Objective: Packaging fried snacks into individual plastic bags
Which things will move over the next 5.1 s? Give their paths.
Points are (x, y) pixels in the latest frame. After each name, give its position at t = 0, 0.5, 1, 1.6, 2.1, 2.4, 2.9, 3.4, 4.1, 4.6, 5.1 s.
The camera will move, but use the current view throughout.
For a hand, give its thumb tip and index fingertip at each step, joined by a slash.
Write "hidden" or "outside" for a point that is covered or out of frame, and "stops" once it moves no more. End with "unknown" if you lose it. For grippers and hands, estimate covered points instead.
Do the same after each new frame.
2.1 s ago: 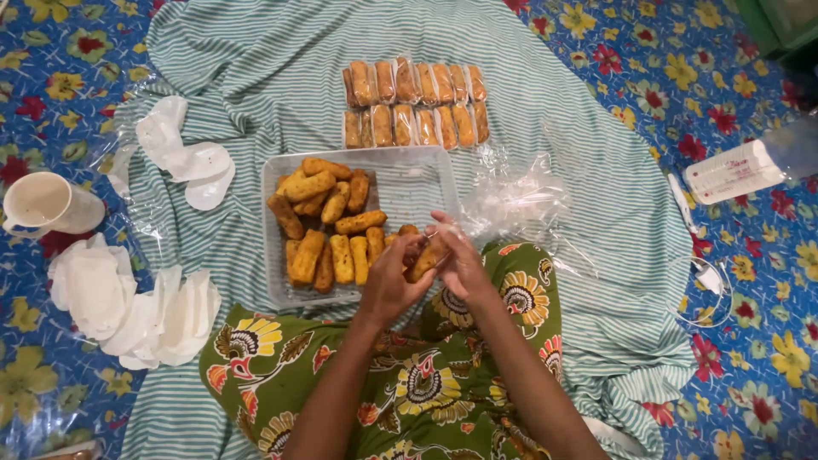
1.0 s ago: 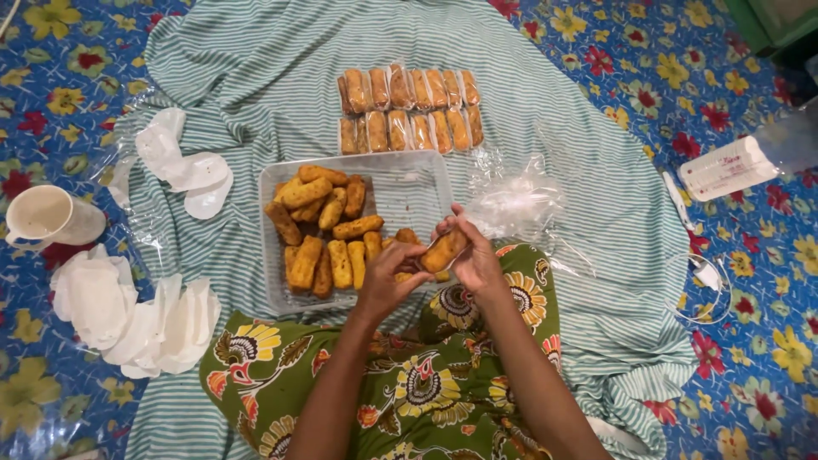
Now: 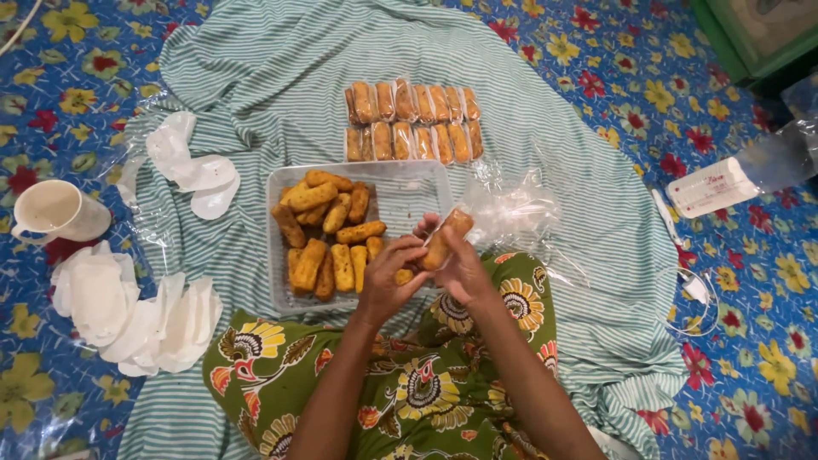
fried snack in clear plastic bag with paper liner: (445, 239) (447, 243) (444, 238) (441, 234) (437, 230) (438, 224) (444, 230) (449, 232) (449, 233) (466, 224) (429, 264)
left hand: (430, 270)/(426, 249) (435, 268)/(429, 250) (429, 262)/(418, 241) (425, 258)/(411, 241) (421, 256)/(417, 248) (421, 253)/(418, 252) (428, 254)/(427, 260) (428, 256)/(424, 254) (424, 254)/(413, 265) (449, 281)/(428, 282) (422, 254)/(415, 227)
right hand: (446, 227)/(431, 215) (461, 216)/(448, 205) (436, 229)/(429, 219) (419, 248)/(421, 233) (411, 259)/(411, 243) (433, 243)/(420, 229) (464, 220)/(426, 216) (438, 233)/(433, 220) (425, 245)/(428, 228) (452, 235)/(450, 221) (439, 296)/(435, 292)

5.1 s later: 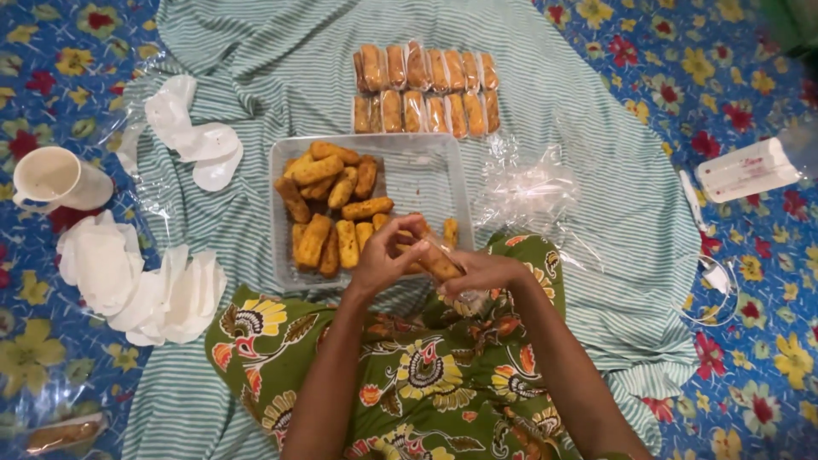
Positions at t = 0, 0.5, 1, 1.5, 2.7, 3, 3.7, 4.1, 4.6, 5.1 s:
fried snack in clear plastic bag with paper liner: (433, 258) (429, 259) (426, 256) (428, 259) (427, 258) (428, 258) (435, 261) (435, 261) (431, 255) (419, 238)
left hand: (426, 248)/(420, 219) (421, 244)/(421, 242) (409, 237)/(409, 240) (406, 240)/(405, 244) (407, 237)/(403, 233) (399, 236)/(405, 235) (434, 281)/(435, 230) (435, 280)/(436, 244) (435, 276)/(436, 239) (419, 252)/(413, 220)
right hand: (442, 293)/(438, 287) (436, 291)/(422, 256) (446, 255)/(445, 255) (450, 260)/(458, 265) (448, 256)/(460, 258) (451, 255)/(463, 257) (457, 254)/(452, 248) (462, 257)/(454, 253) (460, 255)/(448, 251) (475, 254)/(471, 248)

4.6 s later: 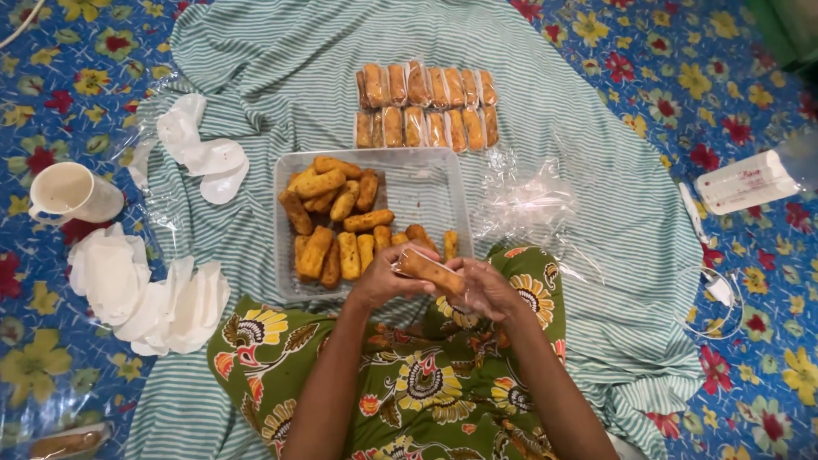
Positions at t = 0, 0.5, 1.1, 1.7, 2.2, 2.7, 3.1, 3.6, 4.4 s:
fried snack in clear plastic bag with paper liner: (431, 271) (419, 254) (430, 270) (436, 284) (455, 279) (503, 257) (497, 250) (498, 252) (499, 260)
left hand: (433, 293)/(435, 256) (419, 269)/(413, 237) (440, 299)/(441, 265) (432, 290)/(431, 263) (415, 252)/(407, 244) (409, 257)/(402, 238) (402, 253)/(393, 252) (402, 260)/(396, 260) (400, 273)/(402, 269)
right hand: (461, 272)/(449, 267) (476, 270)/(472, 265) (438, 288)/(436, 244) (434, 308)/(428, 273) (448, 287)/(446, 268) (521, 249)/(495, 238) (520, 244)/(491, 231) (522, 244)/(492, 231) (525, 252)/(497, 238)

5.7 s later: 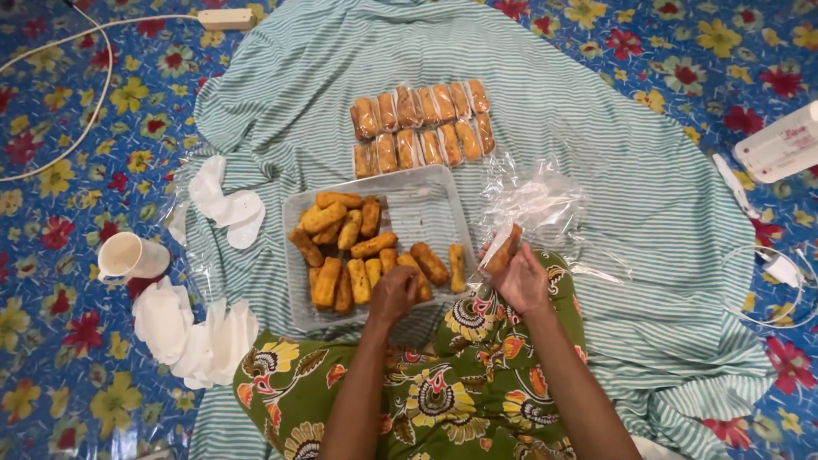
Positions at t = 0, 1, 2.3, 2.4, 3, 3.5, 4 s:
fried snack in clear plastic bag with paper liner: (502, 250) (504, 255) (504, 256) (504, 256) (490, 240) (468, 239) (435, 258)
left hand: (415, 280)/(417, 275) (415, 281)/(414, 275) (416, 280)/(412, 275) (415, 277)/(409, 277) (413, 268)/(409, 271) (416, 272)/(421, 253) (415, 294)/(430, 267)
right hand: (528, 242)/(497, 231) (530, 246)/(502, 237) (529, 248)/(501, 236) (529, 247)/(501, 234) (489, 271)/(488, 226) (479, 257)/(473, 223) (481, 241)/(442, 233)

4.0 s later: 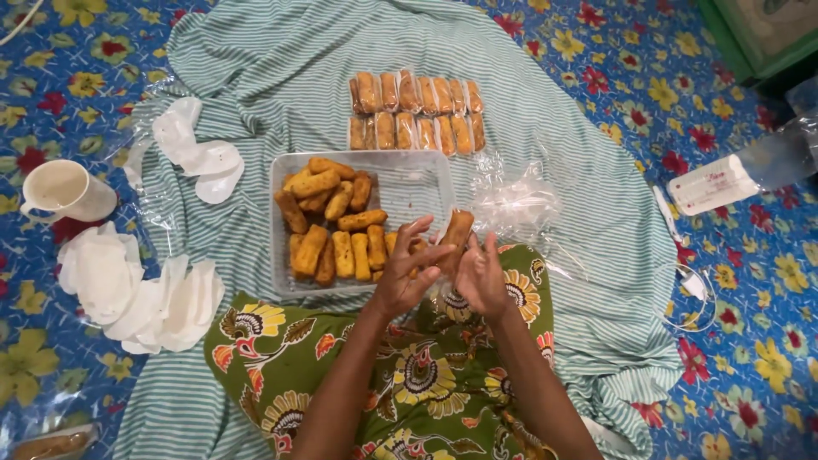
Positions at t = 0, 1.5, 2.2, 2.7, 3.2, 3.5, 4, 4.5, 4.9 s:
left hand: (439, 271)/(454, 247) (439, 266)/(457, 242) (428, 270)/(456, 259) (433, 269)/(452, 241) (445, 276)/(458, 255) (435, 272)/(452, 246) (438, 283)/(455, 278) (435, 273)/(456, 265) (444, 265)/(457, 234)
right hand: (495, 230)/(455, 219) (501, 218)/(458, 207) (496, 233)/(459, 221) (480, 240)/(444, 226) (489, 234)/(445, 222) (499, 232)/(454, 221) (502, 229)/(454, 222) (513, 228)/(467, 214) (507, 226)/(464, 213)

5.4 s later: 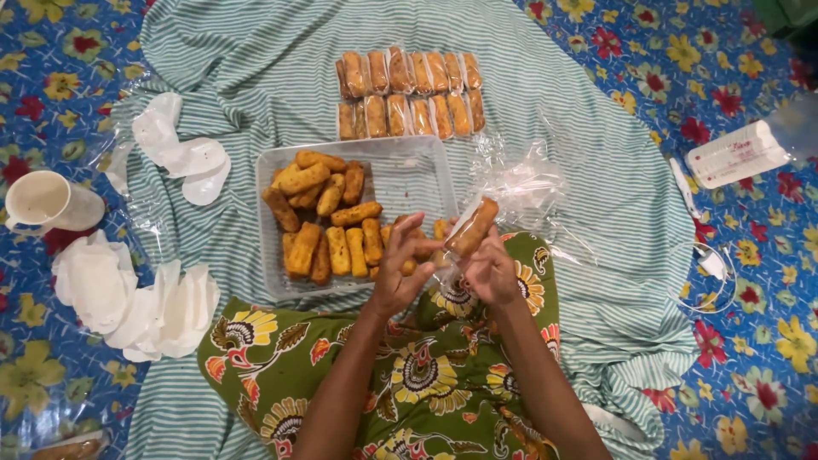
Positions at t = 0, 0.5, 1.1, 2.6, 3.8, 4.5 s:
left hand: (438, 266)/(446, 243) (438, 264)/(434, 249) (428, 254)/(424, 250) (446, 261)/(437, 260) (445, 256)/(439, 234) (450, 252)/(448, 254)
right hand: (475, 258)/(474, 211) (472, 254)/(492, 218) (475, 244)/(491, 215) (512, 230)/(494, 225) (454, 253)/(484, 223) (451, 257)/(484, 229)

